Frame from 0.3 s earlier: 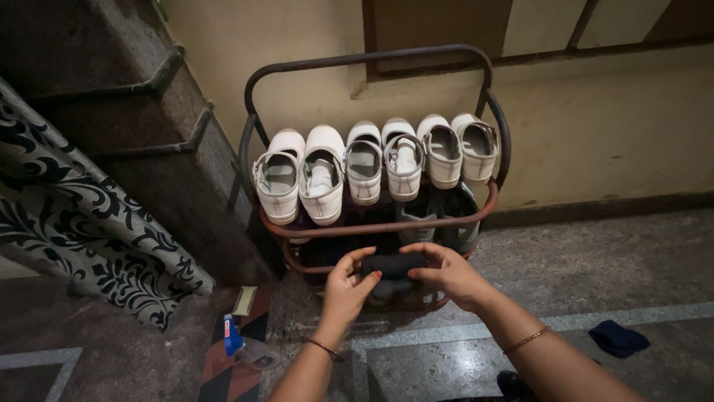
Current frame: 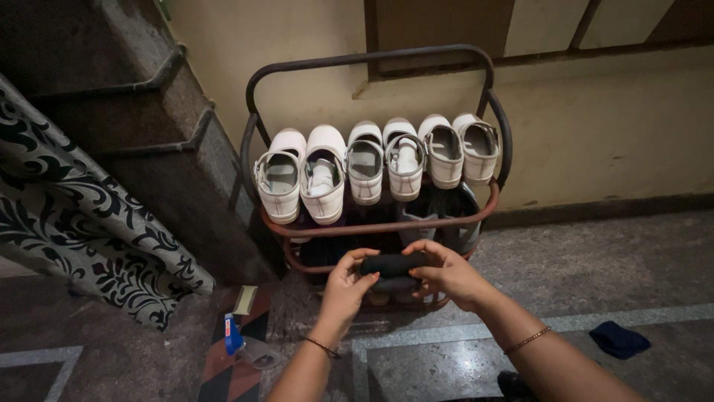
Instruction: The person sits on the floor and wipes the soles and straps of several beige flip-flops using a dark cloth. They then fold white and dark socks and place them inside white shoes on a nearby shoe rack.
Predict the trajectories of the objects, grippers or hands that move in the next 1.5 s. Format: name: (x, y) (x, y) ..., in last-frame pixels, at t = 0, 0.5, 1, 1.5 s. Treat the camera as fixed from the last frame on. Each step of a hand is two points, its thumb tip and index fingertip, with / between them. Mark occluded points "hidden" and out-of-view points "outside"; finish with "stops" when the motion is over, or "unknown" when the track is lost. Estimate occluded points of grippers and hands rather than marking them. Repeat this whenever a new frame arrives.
left hand: (378, 276)/(375, 255) (364, 274)/(371, 261) (371, 273)/(371, 263) (349, 273)/(348, 259)
right hand: (413, 273)/(406, 255) (415, 276)/(407, 264) (403, 294)/(397, 284) (400, 281)/(393, 269)

